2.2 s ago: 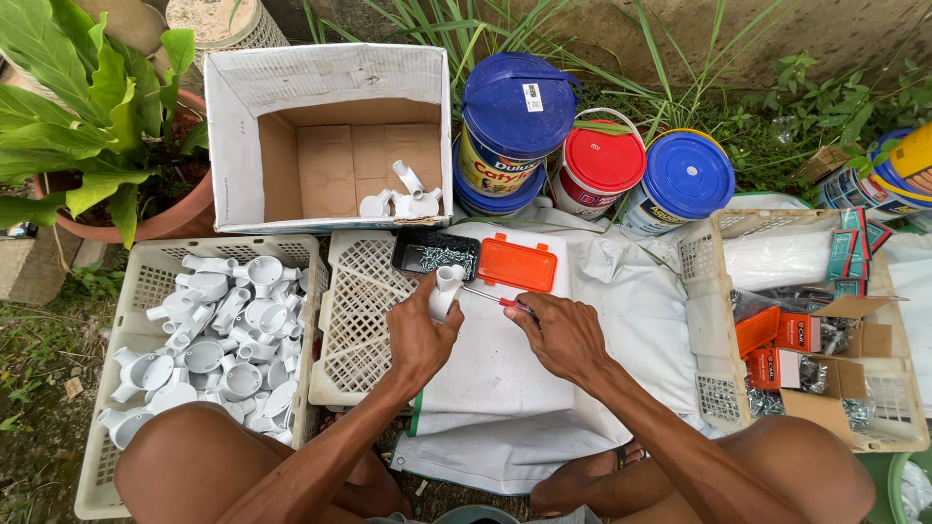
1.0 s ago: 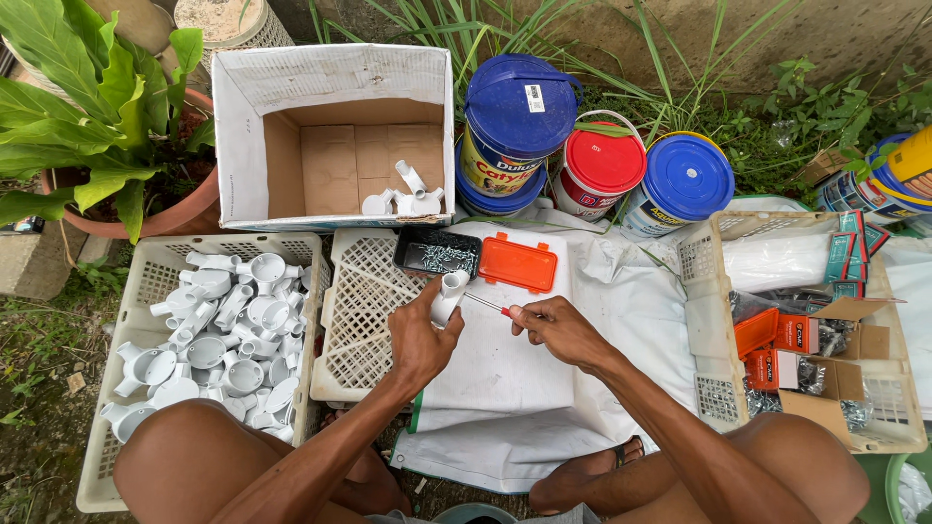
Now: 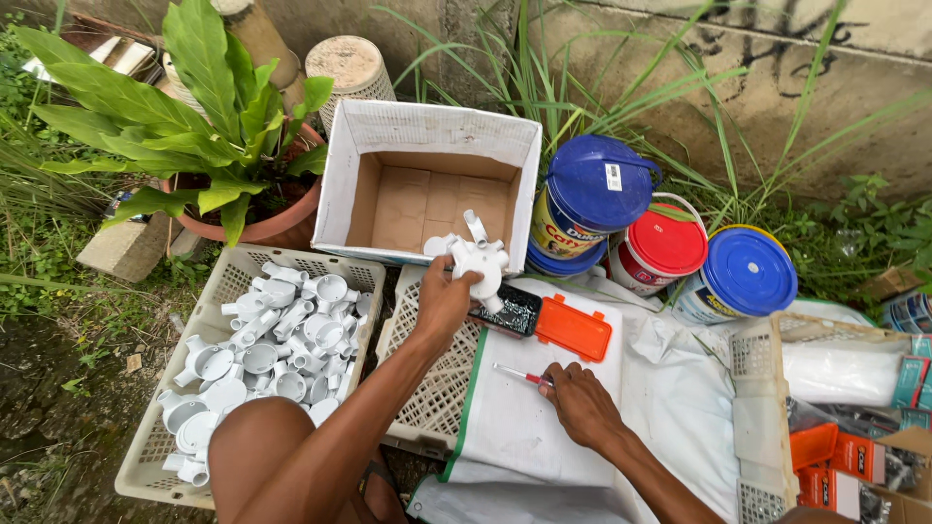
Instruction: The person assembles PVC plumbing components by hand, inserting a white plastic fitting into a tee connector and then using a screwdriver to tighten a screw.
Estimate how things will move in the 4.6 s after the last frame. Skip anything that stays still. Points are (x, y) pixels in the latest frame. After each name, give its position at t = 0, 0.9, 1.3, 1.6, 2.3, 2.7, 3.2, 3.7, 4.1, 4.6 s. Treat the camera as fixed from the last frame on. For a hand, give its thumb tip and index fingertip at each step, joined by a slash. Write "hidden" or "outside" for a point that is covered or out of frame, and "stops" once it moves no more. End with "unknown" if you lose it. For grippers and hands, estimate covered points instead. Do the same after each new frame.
white PVC junction box with lid: (479, 265) (456, 238) (465, 242) stops
screwdriver with red and blue handle: (529, 377) (524, 402) (527, 388) (524, 386) (540, 362) stops
white PVC tee junction box: hidden hidden hidden hidden hidden hidden hidden (346, 312) (465, 368) (473, 369)
left hand: (479, 274)/(466, 257) (454, 223)/(442, 224) (425, 205)/(430, 200) (374, 252)/(384, 245) (346, 356)/(328, 336) (343, 360)/(338, 350) (292, 366)/(302, 354) (333, 332)/(326, 317) (441, 380)/(441, 362) (447, 376)/(450, 360)
right hand: (544, 386)/(551, 387) (537, 411)/(539, 395) (537, 396)/(540, 385) (534, 400)/(536, 386) (529, 379)/(538, 353) (531, 376)/(537, 346) (530, 380)/(535, 354) (544, 384)/(546, 353) (561, 390)/(562, 364) (561, 391)/(568, 375)

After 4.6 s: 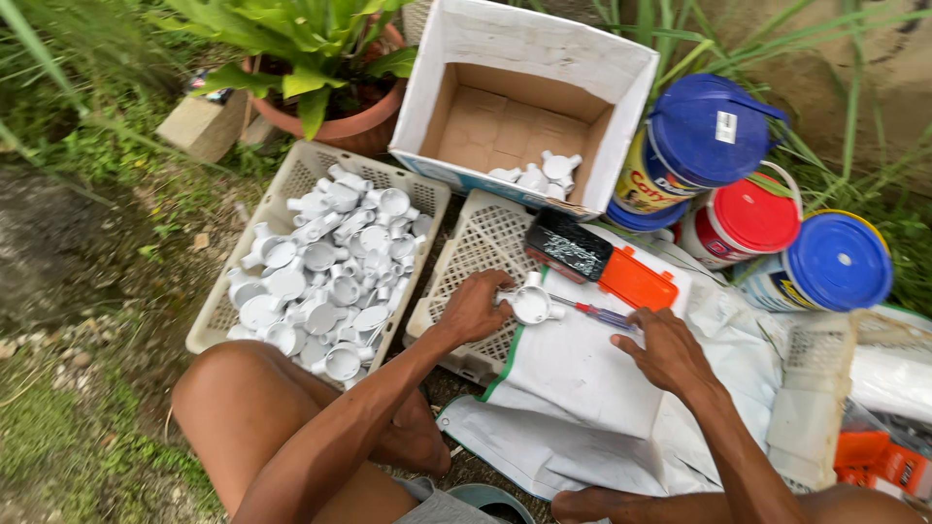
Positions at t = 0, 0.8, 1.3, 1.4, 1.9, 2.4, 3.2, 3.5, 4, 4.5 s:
white PVC tee junction box: (530, 303) (530, 306) (530, 306) (530, 306) (530, 306) (540, 304) (573, 313) (599, 317) (616, 315) (612, 315)
round white plastic lid: hidden hidden hidden hidden (442, 247) (538, 299) (575, 314) (600, 319) (619, 317) (614, 317)
left hand: (506, 304)/(510, 289) (363, 292)/(368, 289) (375, 300)/(381, 293) (370, 296)/(372, 287) (442, 249)/(439, 250) (528, 315)/(531, 314) (580, 337)/(580, 291) (609, 347)/(622, 289) (628, 345)/(646, 292) (624, 346)/(635, 295)
right hand: (620, 340)/(628, 326) (583, 350)/(612, 373) (574, 346)/(598, 362) (581, 345)/(605, 362) (602, 354)/(611, 355) (634, 377)/(641, 372) (619, 321)/(596, 308) (627, 314)/(610, 295) (651, 305)/(618, 295) (648, 307)/(614, 294)

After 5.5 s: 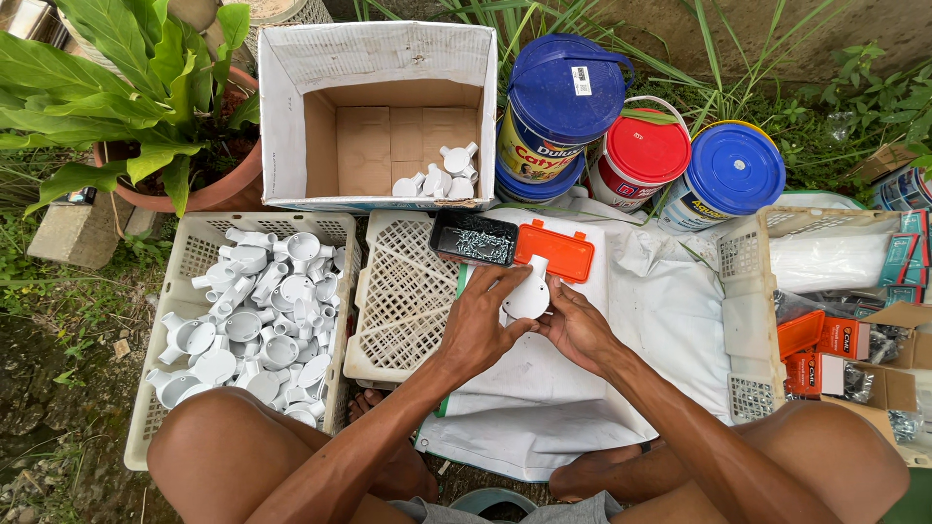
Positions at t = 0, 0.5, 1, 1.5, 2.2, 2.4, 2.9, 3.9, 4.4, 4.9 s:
white PVC tee junction box: (526, 294) (524, 294) (525, 293) (527, 291) (526, 292) (525, 292) (527, 291) (504, 290) (451, 280) (443, 288)
round white plastic lid: (526, 297) (522, 297) (525, 296) (527, 294) (524, 295) (524, 295) (526, 294) (505, 298) (452, 284) (448, 292)
left hand: (529, 325)/(528, 272) (530, 328)/(524, 270) (534, 324)/(525, 271) (534, 319)/(528, 270) (530, 320)/(525, 272) (530, 321)/(523, 274) (530, 320)/(528, 273) (515, 306)/(506, 284) (457, 285)/(448, 278) (444, 294)/(436, 292)
right hand: (555, 276)/(525, 273) (523, 301)/(517, 271) (526, 301)/(520, 274) (526, 296)/(520, 275) (523, 297)/(518, 278) (522, 296)/(518, 276) (524, 296)/(520, 278) (515, 297)/(511, 283) (483, 265)/(488, 263) (485, 236)/(487, 242)

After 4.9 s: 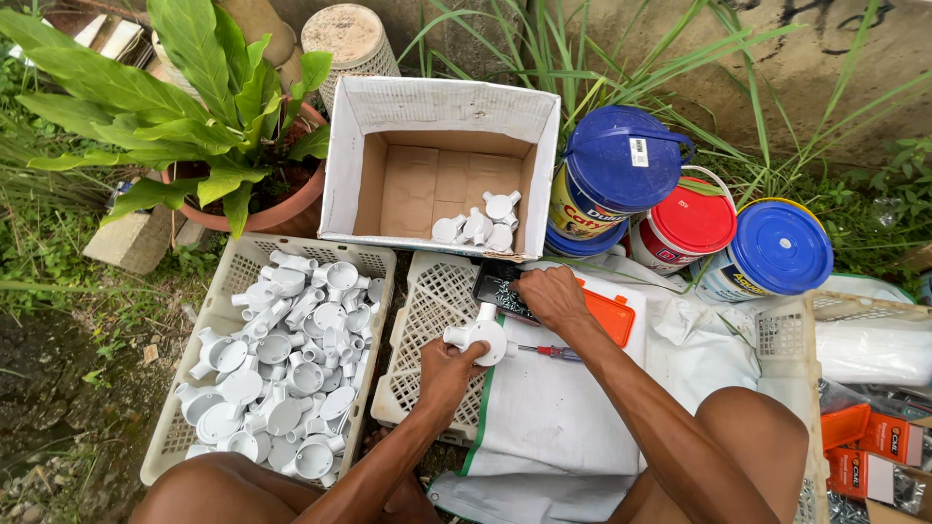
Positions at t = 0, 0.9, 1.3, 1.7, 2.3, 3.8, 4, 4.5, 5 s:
screwdriver with red and blue handle: (548, 351) (548, 351) hidden hidden hidden hidden hidden (549, 354) (589, 363)
white PVC tee junction box: (482, 339) (505, 334) (528, 333) (537, 337) (533, 338) (524, 338) (525, 341) (511, 328) (508, 326)
round white plastic lid: (486, 344) (509, 339) (532, 338) (543, 343) (540, 344) (533, 343) (534, 347) (518, 334) (517, 331)
small metal screw: hidden (547, 300) (554, 345) (555, 362) (551, 361) (541, 361) (539, 364) hidden hidden
left hand: (484, 346)/(474, 341) (513, 342)/(501, 332) (538, 342)/(526, 333) (545, 347)/(532, 338) (546, 351)/(533, 340) (541, 347)/(529, 341) (540, 351)/(530, 345) (527, 339)/(515, 335) (520, 341)/(509, 335)
right hand: (526, 289)/(528, 296) (553, 302)/(551, 292) (559, 357)/(555, 347) (558, 369)/(555, 361) (556, 365)/(553, 357) (548, 366)/(543, 361) (547, 367)/(546, 365) (564, 367)/(559, 343) (604, 377)/(599, 363)

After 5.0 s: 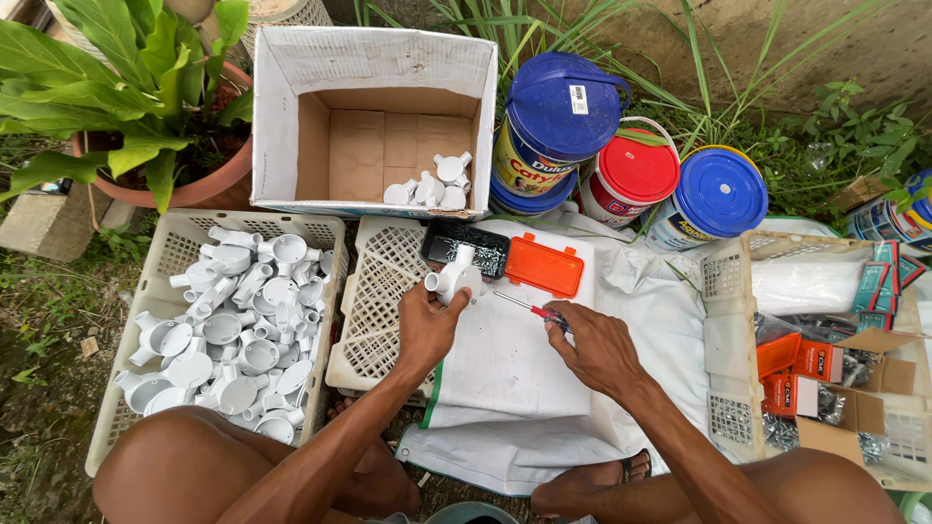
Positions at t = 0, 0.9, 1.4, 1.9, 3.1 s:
screwdriver with red and blue handle: (537, 310) (524, 320) (516, 318) (521, 324) (515, 327)
right hand: (552, 321)/(547, 309) (539, 332)/(537, 319) (541, 327)/(525, 312) (533, 338)/(543, 321) (521, 330)/(535, 335)

